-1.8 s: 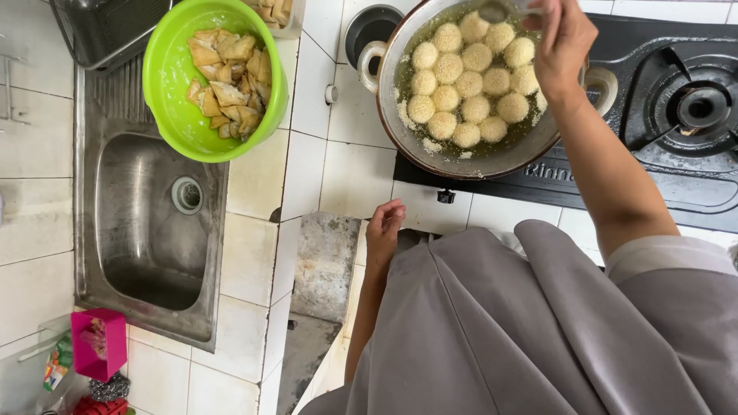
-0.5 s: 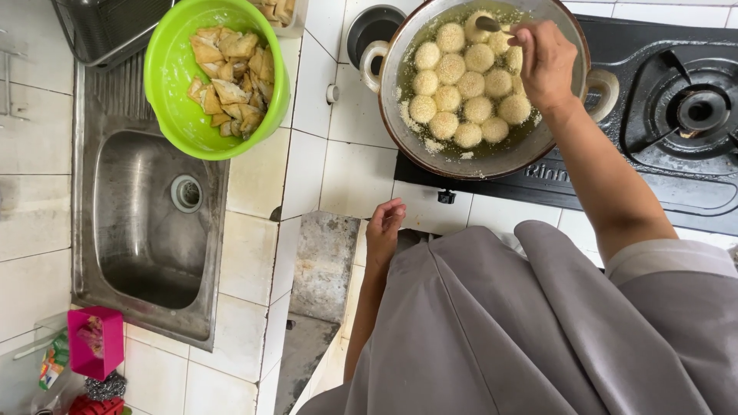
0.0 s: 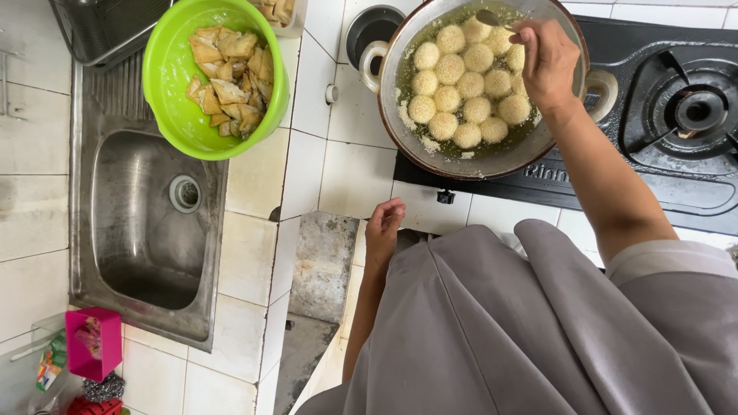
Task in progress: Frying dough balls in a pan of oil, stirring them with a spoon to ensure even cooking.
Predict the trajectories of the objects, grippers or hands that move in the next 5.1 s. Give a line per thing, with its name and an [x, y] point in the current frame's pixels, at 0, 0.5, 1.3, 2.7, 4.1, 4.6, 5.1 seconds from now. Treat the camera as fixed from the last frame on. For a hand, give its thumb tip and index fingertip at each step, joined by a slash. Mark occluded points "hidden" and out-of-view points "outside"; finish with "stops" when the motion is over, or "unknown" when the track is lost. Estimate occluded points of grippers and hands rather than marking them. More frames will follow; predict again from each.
metal spoon: [503, 24] [527, 45] hidden [552, 54] [524, 81] [566, 70] [576, 81]
right hand: [528, 30]/[520, 28] [558, 44]/[545, 43] [571, 37]/[557, 34] [599, 41]/[584, 42] [526, 100]/[531, 97] [586, 68]/[581, 71] [600, 50]/[599, 66]

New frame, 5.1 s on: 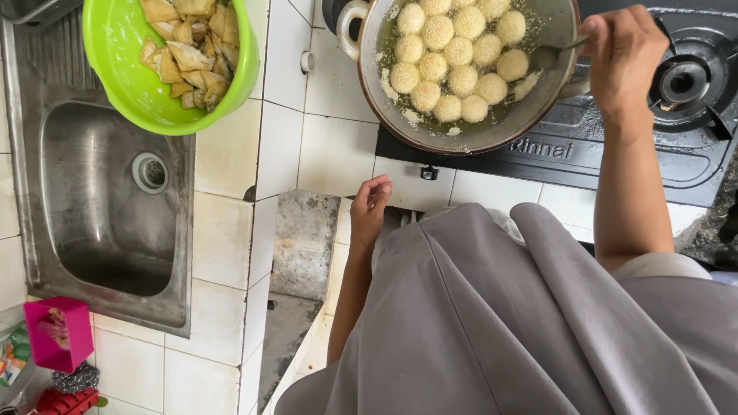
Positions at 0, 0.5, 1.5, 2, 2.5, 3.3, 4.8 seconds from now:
metal spoon: [565, 48] [575, 24] [580, 7] [559, 24] [573, 31] [569, 18] hidden
right hand: [592, 14]/[590, 33] [623, 7]/[601, 13] [646, 5]/[624, 8] [596, 24]/[582, 18] [621, 13]/[604, 18] [611, 11]/[592, 12] outside

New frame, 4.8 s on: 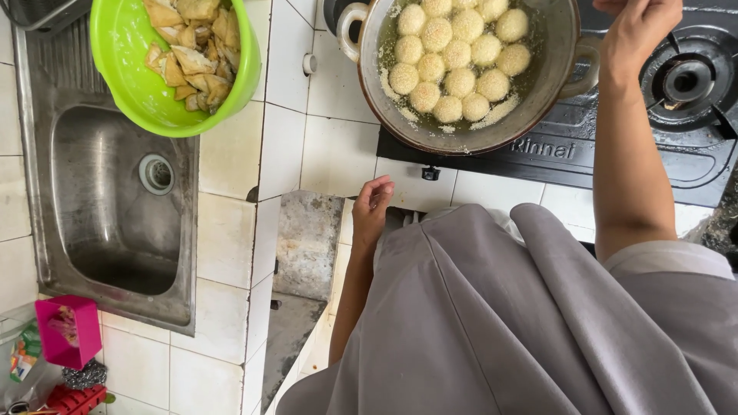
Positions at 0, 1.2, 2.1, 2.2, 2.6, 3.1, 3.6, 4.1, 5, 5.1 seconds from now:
metal spoon: hidden [554, 48] [448, 52] [445, 49] [429, 33] [456, 22] [450, 47] [439, 44] stops
right hand: outside [611, 56]/[597, 49] [464, 49]/[460, 46] [457, 42]/[453, 40] [448, 13]/[438, 21] [478, 22]/[464, 17] [470, 37]/[462, 40] [468, 34]/[456, 34] [463, 42]/[453, 39] [462, 42]/[454, 40]

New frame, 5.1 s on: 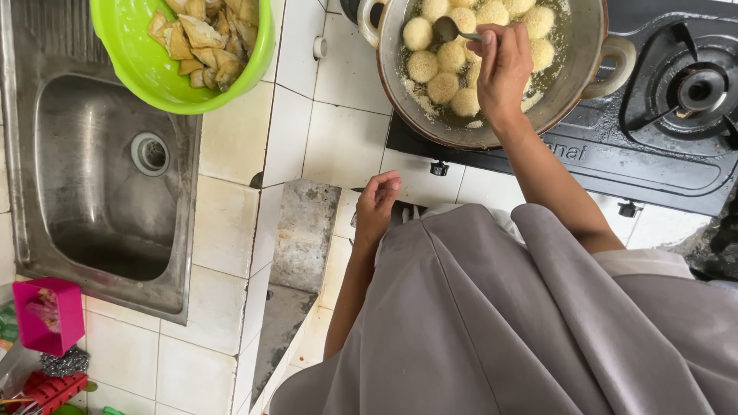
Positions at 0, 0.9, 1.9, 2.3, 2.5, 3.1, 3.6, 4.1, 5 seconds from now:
metal spoon: [466, 36] [521, 14] [471, 60] [469, 81] [471, 82] [493, 85] [527, 58] [540, 74] [536, 47]
right hand: [492, 33]/[482, 29] [554, 21]/[540, 12] [506, 65]/[491, 61] [487, 84]/[484, 86] [491, 76]/[484, 78] [513, 62]/[506, 73] [577, 42]/[558, 50] [577, 61]/[563, 63] [573, 45]/[563, 50]

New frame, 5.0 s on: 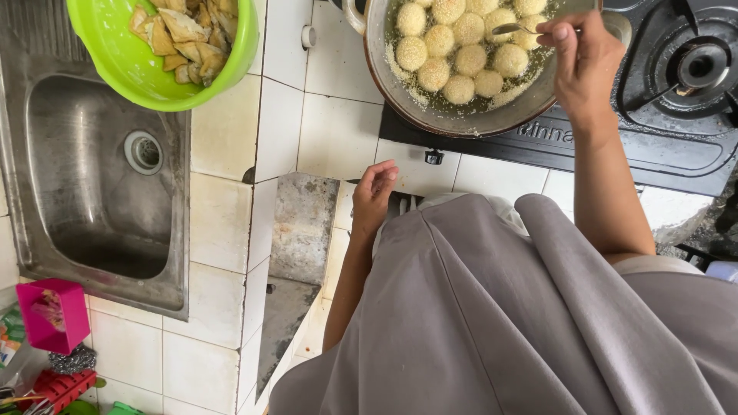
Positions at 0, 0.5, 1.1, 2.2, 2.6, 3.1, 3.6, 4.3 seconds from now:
metal spoon: [526, 28] [522, 28] [518, 29] [522, 54] [529, 55] [566, 11] [558, 24] [558, 24]
right hand: [564, 25]/[555, 30] [513, 33]/[527, 32] [531, 14]/[528, 20] [547, 33]/[541, 42] [556, 34]/[547, 40] [629, 3]/outside [607, 17]/[586, 18] [607, 18]/[589, 15]

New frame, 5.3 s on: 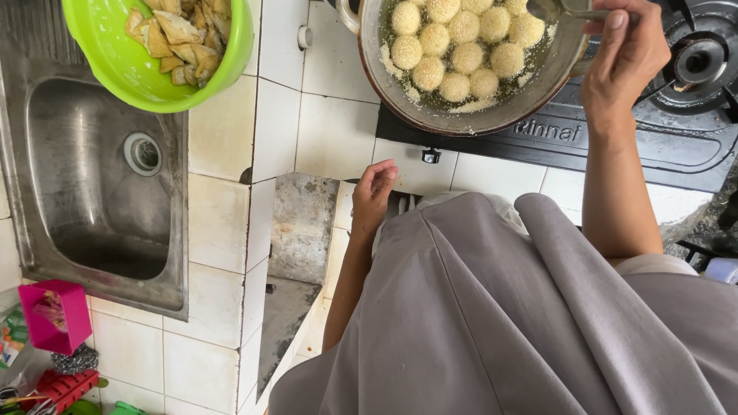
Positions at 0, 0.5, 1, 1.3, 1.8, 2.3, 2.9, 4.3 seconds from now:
metal spoon: [571, 14] [522, 40] [507, 34] [509, 35] [551, 21] [557, 52] [571, 45] [521, 40]
right hand: [626, 12]/[607, 8] [553, 33]/[541, 29] [530, 28]/[523, 28] [537, 19]/[526, 25] [595, 5]/[579, 1] [600, 25]/[579, 33] [617, 39]/[599, 37] [573, 41]/[555, 34]

